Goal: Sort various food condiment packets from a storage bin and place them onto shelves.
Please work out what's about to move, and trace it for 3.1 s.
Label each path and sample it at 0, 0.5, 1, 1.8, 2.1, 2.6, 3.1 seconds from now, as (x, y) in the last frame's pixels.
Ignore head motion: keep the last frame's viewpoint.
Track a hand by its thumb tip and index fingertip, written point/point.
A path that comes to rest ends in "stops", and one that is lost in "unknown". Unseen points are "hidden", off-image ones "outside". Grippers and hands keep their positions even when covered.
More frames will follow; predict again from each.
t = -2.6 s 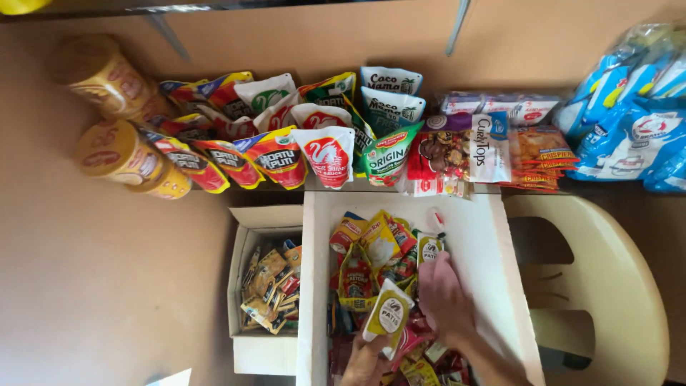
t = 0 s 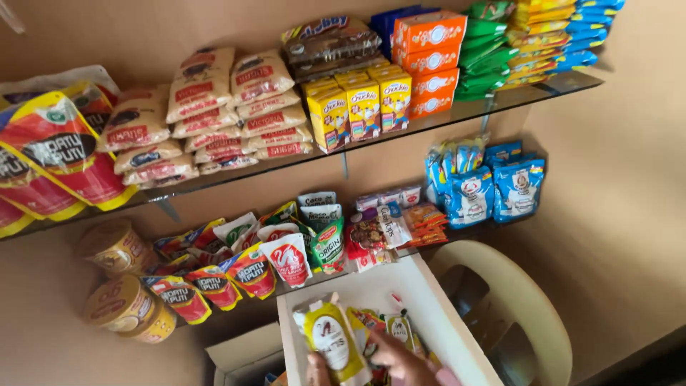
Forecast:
yellow Patis fish sauce pouch: (333, 341) (353, 327) (404, 288) (449, 93) (433, 84) (437, 78) (452, 60)

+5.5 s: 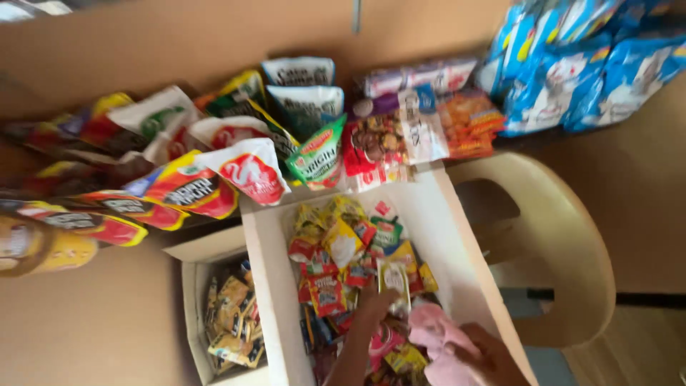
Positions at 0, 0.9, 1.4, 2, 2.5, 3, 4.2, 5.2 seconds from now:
yellow Patis fish sauce pouch: (393, 285) (427, 318) (480, 370) outside outside hidden hidden hidden
pink cloth: (442, 343) (384, 242) (389, 264) (431, 312) stops
left hand: (398, 290)/(395, 285) (392, 326)/(404, 298) (424, 342)/(410, 305) (354, 370)/(354, 334) outside/(384, 339) unknown
right hand: (457, 380)/(453, 359) (420, 316)/(410, 291) (465, 307)/(427, 284) outside/(424, 346) outside/(461, 358) unknown

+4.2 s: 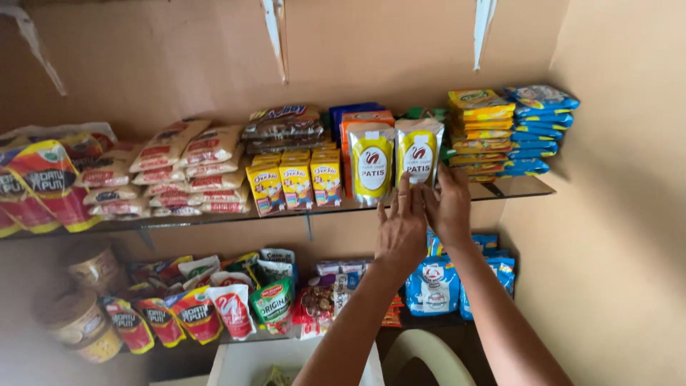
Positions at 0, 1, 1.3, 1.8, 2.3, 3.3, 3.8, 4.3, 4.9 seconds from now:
yellow Patis fish sauce pouch: (418, 154) hidden hidden hidden hidden hidden (417, 173) stops
Mang Tomas sauce pouch: hidden outside outside outside outside outside (289, 377) (286, 305) outside
left hand: (417, 228)/(414, 184) (307, 377)/(311, 345) outside outside outside outside unknown
right hand: (425, 186)/(434, 163) (318, 358)/(309, 337) outside outside outside outside unknown

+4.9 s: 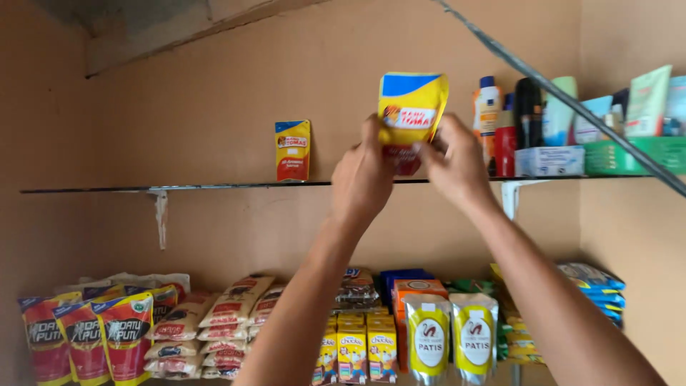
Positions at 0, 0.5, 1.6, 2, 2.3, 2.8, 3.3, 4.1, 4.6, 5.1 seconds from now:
Mang Tomas sauce pouch: (408, 121) (429, 128) (440, 120) stops
Mang Tomas sauce pouch: (293, 150) (293, 150) (293, 150) (293, 150) (293, 150) (320, 135) (345, 126) (441, 130) (441, 111) (444, 101)
left hand: (392, 159)/(374, 117) (419, 164)/(408, 157) (442, 178)/(440, 176) (423, 179)/(424, 179) (349, 159)/(347, 158) (309, 150)/(303, 151) (348, 155)/(339, 153) (445, 170)/(432, 155) (445, 155)/(432, 142) (449, 119)/(442, 105)
right hand: (416, 144)/(420, 128) (441, 169)/(441, 155) (461, 172)/(474, 166) (468, 173)/(483, 164) (436, 146)/(452, 146) (320, 156)/(322, 148) (355, 152)/(359, 147) (462, 167)/(465, 156) (458, 150)/(463, 141) (462, 127)/(467, 124)

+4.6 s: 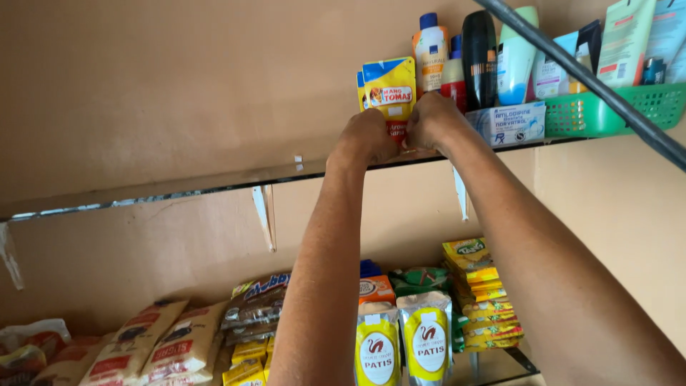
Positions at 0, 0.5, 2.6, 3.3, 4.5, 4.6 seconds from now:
yellow Patis fish sauce pouch: (376, 350) (376, 350) (462, 376) (379, 105) (399, 103) (397, 106)
yellow Patis fish sauce pouch: (427, 339) (427, 339) (507, 382) (383, 108) (403, 104) (401, 107)
Mang Tomas sauce pouch: (390, 100) (402, 96) (363, 96) stops
left hand: (396, 153)/(380, 137) (409, 118)/(399, 99) outside/(419, 356) (393, 130)/(334, 69) (414, 146)/(357, 83) (416, 151)/(354, 87)
right hand: (410, 144)/(414, 132) (419, 122)/(423, 117) unknown

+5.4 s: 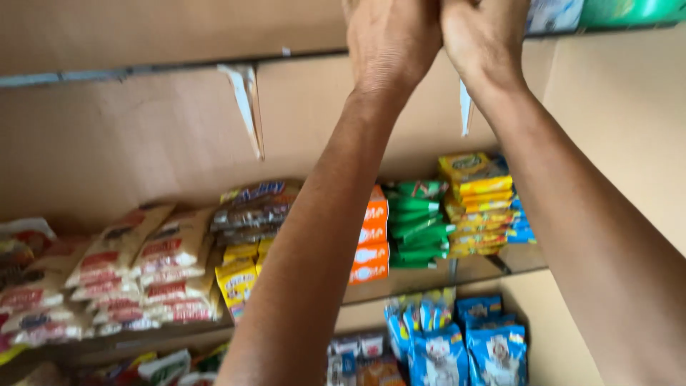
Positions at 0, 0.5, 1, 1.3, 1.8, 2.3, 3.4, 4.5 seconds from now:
left hand: (430, 7)/(422, 4) (390, 263)/(382, 231) outside outside outside outside outside outside
right hand: outside (415, 263)/(395, 240) outside outside outside outside outside outside

